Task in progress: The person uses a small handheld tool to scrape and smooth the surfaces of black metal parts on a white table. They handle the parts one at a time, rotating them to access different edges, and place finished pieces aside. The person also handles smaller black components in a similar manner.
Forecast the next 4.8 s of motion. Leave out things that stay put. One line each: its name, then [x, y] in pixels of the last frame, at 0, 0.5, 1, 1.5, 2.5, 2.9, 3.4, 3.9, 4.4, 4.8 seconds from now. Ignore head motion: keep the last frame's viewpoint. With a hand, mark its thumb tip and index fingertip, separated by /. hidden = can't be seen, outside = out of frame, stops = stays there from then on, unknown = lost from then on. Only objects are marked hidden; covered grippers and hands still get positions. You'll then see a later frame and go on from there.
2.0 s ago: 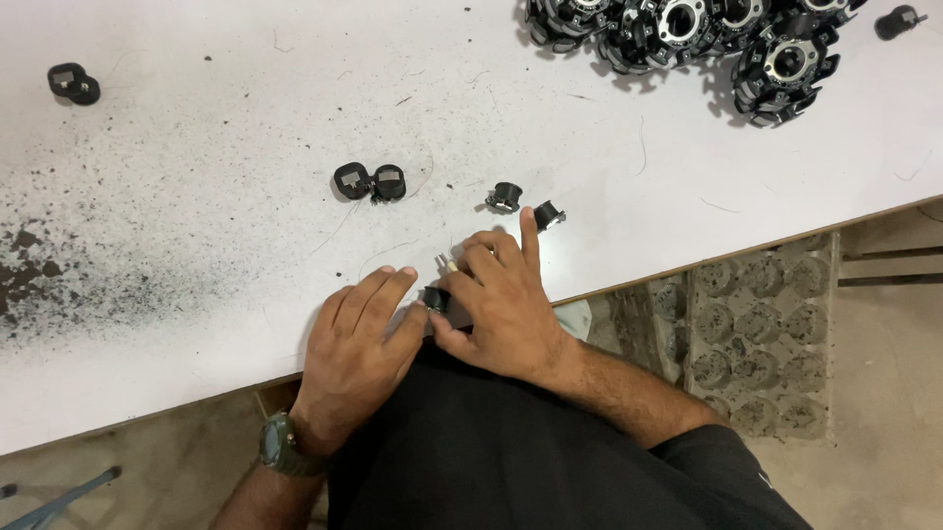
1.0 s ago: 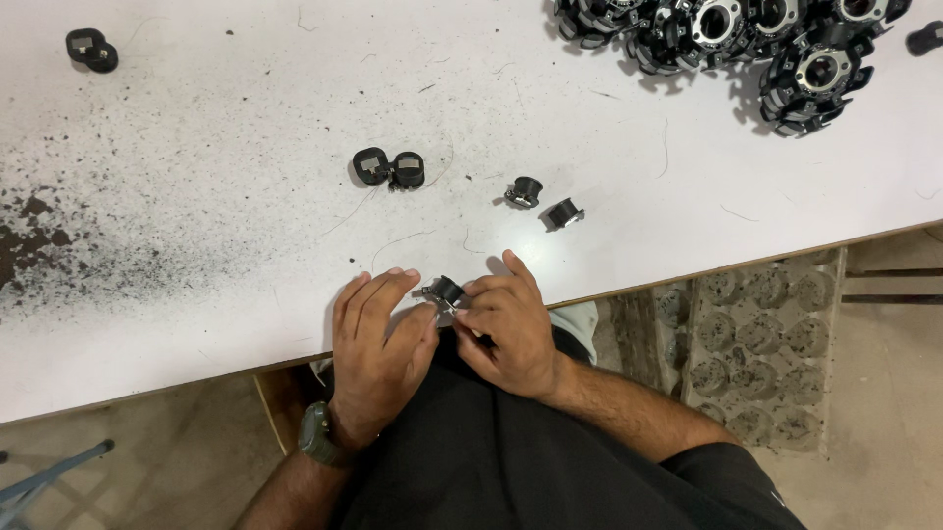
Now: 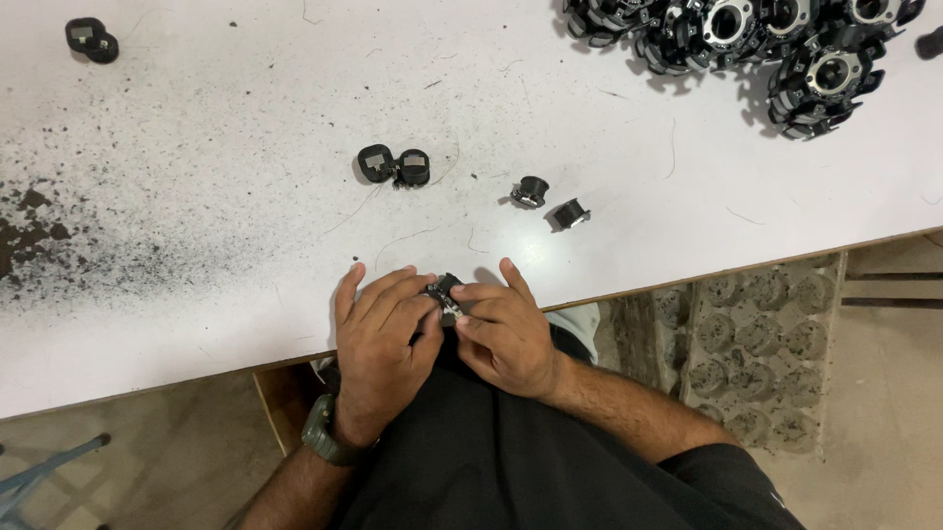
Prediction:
small black coil bobbin: [446, 290] [448, 290] [459, 291] [456, 295] [481, 249] [497, 218] stops
small black coil bobbin: [413, 166] [413, 166] [413, 166] [413, 166] [413, 166] [431, 223] [439, 278] [449, 283] stops
small pale-handled metal tool: [460, 317] [483, 271] [474, 265] [470, 266] [494, 265] [488, 260] [466, 254] [506, 269] [471, 259] [475, 260]
left hand: [432, 308]/[431, 304] [431, 312]/[417, 272] [427, 311]/[426, 301] [427, 307]/[420, 303] [426, 244]/[429, 216] [422, 236]/[431, 199] [435, 307]/[438, 261] [434, 300]/[447, 264] [448, 308]/[417, 317] [420, 318]/[408, 318]
right hand: [458, 323]/[463, 324] [471, 312]/[471, 290] [450, 312]/[465, 278] [455, 317]/[463, 281] [491, 289]/[487, 279] [488, 294]/[479, 276] [452, 298]/[459, 269] [478, 334]/[482, 296] [447, 311]/[467, 276] [446, 307]/[470, 278]

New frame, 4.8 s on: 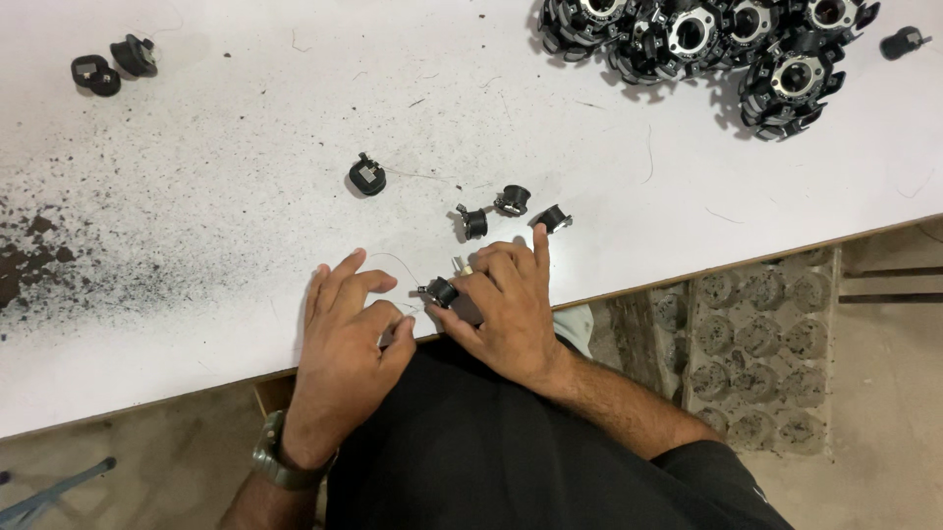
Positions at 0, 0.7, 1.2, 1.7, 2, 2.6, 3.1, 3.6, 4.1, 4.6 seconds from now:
small black coil bobbin: [441, 291] [440, 289] [439, 287] [439, 286] [437, 287] [442, 285] [444, 287] [443, 292] [443, 294] [485, 242]
small pale-handled metal tool: [461, 266] [464, 324] [461, 321] [462, 322] [453, 317] [466, 259] [465, 265] [462, 265] [464, 327] [489, 264]
left hand: [409, 324]/[398, 325] [427, 311]/[415, 298] [418, 303]/[418, 301] [421, 304]/[421, 301] [421, 307]/[421, 302] [424, 307]/[406, 288] [423, 311]/[419, 306] [419, 308]/[416, 307] [426, 308]/[421, 307] [387, 212]/[332, 168]
right hand: [435, 313]/[457, 284] [453, 323]/[454, 312] [452, 321]/[454, 312] [452, 319]/[454, 313] [451, 325]/[450, 320] [455, 307]/[458, 275] [444, 310]/[457, 278] [452, 314]/[456, 281] [454, 326]/[455, 315] [487, 287]/[475, 277]

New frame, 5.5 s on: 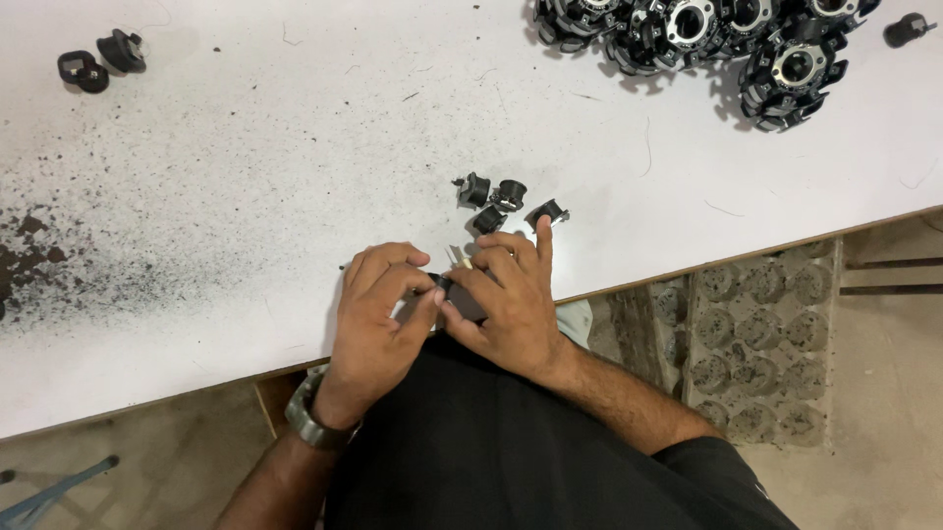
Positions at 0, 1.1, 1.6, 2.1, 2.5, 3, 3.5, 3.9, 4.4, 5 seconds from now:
small pale-handled metal tool: [457, 258] [464, 262] [463, 260] [461, 310] [455, 310] [457, 309] [449, 307] [473, 272] [457, 262] [453, 265]
left hand: [435, 297]/[426, 290] [394, 369]/[377, 352] [428, 303]/[424, 290] [423, 296]/[415, 286] [419, 301]/[417, 293] [423, 297]/[419, 292] [422, 301]/[420, 294] [428, 303]/[403, 274] [412, 305]/[410, 300] [416, 298]/[414, 292]
right hand: [442, 305]/[452, 277] [442, 307]/[461, 281] [443, 304]/[460, 278] [455, 315]/[453, 298] [450, 313]/[448, 301] [453, 312]/[450, 302] [453, 315]/[444, 307] [462, 302]/[454, 282] [440, 307]/[451, 278] [440, 312]/[449, 283]

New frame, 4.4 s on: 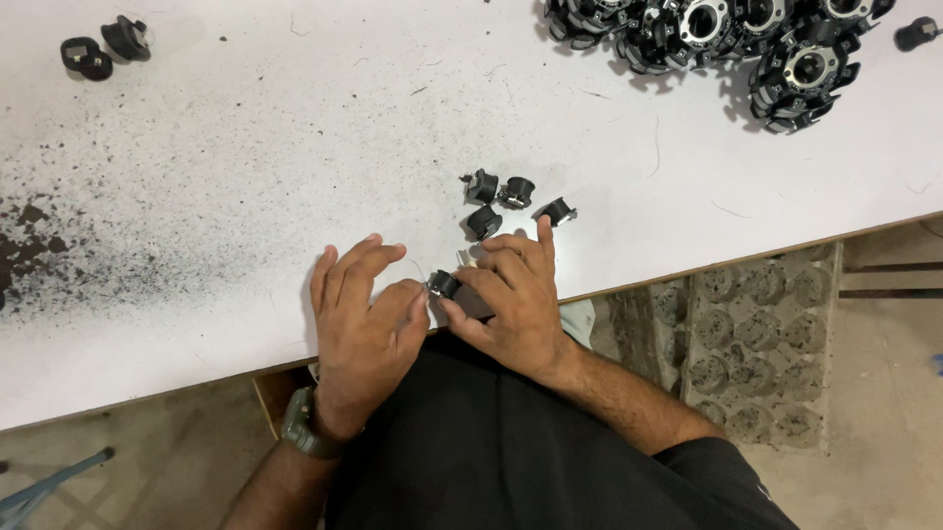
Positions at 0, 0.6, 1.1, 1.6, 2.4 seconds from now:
small pale-handled metal tool: [464, 259] [460, 262] [455, 264] [451, 264] [463, 316]
right hand: [446, 304]/[458, 275] [446, 309]/[455, 280] [441, 313]/[452, 280] [442, 313]/[447, 280] [452, 317]/[455, 307]

